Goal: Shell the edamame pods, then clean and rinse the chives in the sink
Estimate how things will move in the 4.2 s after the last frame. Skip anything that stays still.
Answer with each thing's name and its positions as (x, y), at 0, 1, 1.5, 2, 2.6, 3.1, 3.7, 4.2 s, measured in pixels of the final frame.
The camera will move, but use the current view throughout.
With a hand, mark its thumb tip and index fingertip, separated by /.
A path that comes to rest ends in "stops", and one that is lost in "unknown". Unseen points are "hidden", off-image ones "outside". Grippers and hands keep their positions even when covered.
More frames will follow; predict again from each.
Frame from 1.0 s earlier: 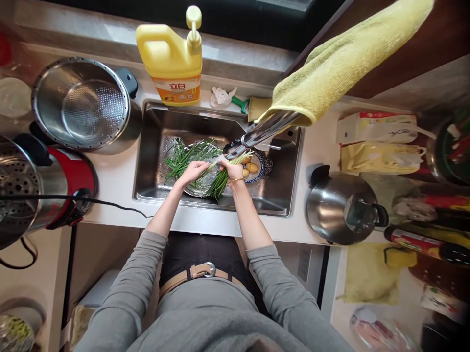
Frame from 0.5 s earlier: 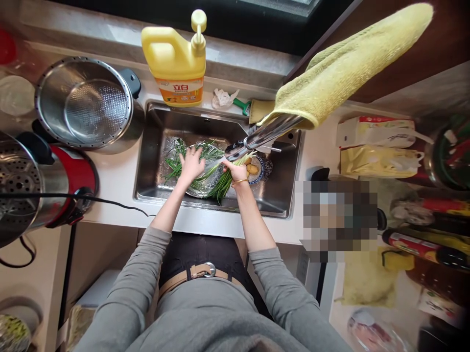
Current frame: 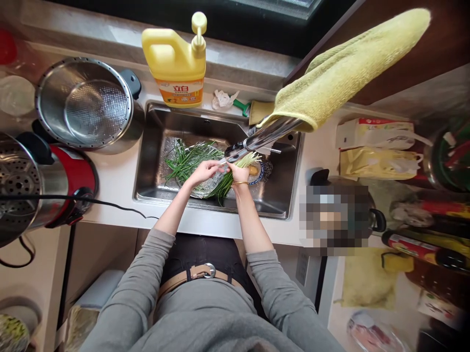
bunch of green chives: (231, 176) (224, 177) (215, 178) (223, 180) (228, 184) (258, 191) (223, 179) hidden
left hand: (223, 167)/(225, 171) (215, 167)/(214, 173) (210, 154)/(212, 160) unknown

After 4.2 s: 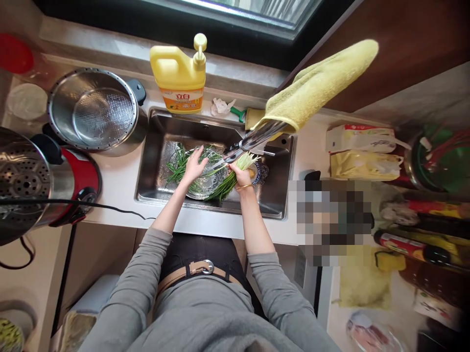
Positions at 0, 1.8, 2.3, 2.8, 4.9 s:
bunch of green chives: hidden (286, 182) (244, 183) (224, 180) hidden
left hand: (209, 159)/(209, 153) (202, 186)/(205, 187) (215, 165)/(215, 168) (216, 164)/(216, 172) (208, 179)/(205, 185)

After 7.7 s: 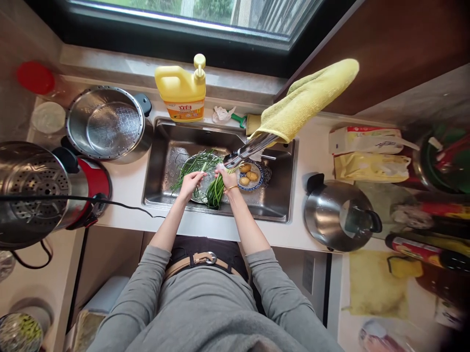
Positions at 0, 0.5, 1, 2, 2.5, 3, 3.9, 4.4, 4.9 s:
bunch of green chives: (217, 188) (221, 186) (220, 186) (218, 187) (213, 186) (246, 188) (244, 191) (239, 189) (225, 185)
left hand: (206, 172)/(206, 176) (222, 175)/(222, 177) (217, 174)/(216, 172) (215, 178)/(219, 172) (214, 174)/(213, 170) (187, 178)/(181, 167) (202, 191)/(200, 187) (209, 181)/(203, 187) (203, 179)/(197, 183)
right hand: (217, 165)/(218, 169) (222, 168)/(224, 170) (221, 168)/(222, 170) (219, 168)/(222, 168) (213, 167)/(215, 167) (253, 168)/(254, 172) (244, 178)/(247, 178) (234, 177)/(237, 177) (221, 170)/(221, 171)

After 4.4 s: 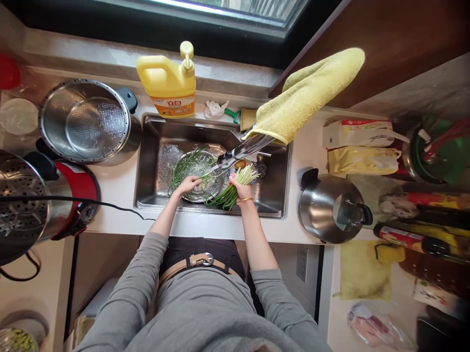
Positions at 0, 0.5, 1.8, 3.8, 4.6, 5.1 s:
bunch of green chives: (234, 189) (219, 185) (227, 184) (216, 186) stops
left hand: (203, 181)/(198, 187) (196, 179)/(191, 184) (187, 168)/(187, 173) (212, 174)/(211, 182) (202, 181)/(203, 188) (209, 176)/(209, 184)
right hand: (229, 176)/(231, 176) (214, 170)/(215, 170) (224, 168)/(227, 170) (211, 167)/(215, 169) (217, 161)/(219, 165) (209, 162)/(212, 165)

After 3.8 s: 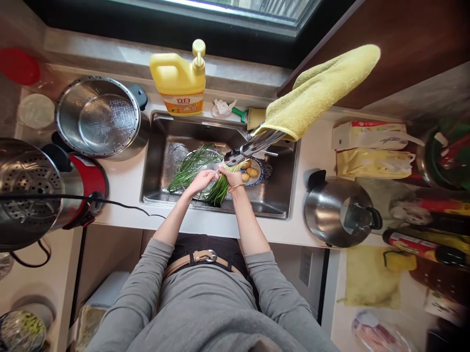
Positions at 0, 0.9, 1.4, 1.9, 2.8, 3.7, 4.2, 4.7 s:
bunch of green chives: (222, 184) (221, 181) (218, 182) (256, 188) (225, 180) (229, 179) (241, 186) (230, 181)
left hand: (218, 171)/(217, 179) (208, 178)/(209, 185) (215, 173)/(215, 181) (193, 174)/(196, 174) (222, 171)/(217, 177) (212, 171)/(213, 179) (197, 175)/(198, 177) (223, 167)/(220, 172)
right hand: (217, 164)/(221, 166) (223, 159)/(225, 163) (215, 159)/(218, 162) (264, 166)/(267, 172) (224, 162)/(226, 165) (235, 157)/(236, 164) (238, 168)/(241, 172) (227, 164)/(229, 166)

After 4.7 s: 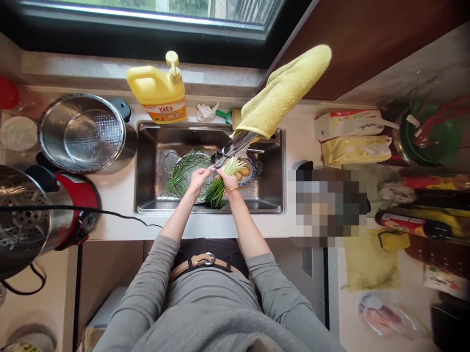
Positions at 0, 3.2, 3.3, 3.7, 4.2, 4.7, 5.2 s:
bunch of green chives: (221, 183) (249, 190) (250, 190) (223, 185) (218, 186) stops
left hand: (213, 170)/(211, 175) (185, 174)/(183, 168) (186, 173)/(184, 169) (198, 180)/(200, 181) (208, 186)/(207, 188) (209, 172)/(207, 169) (196, 165)/(198, 157)

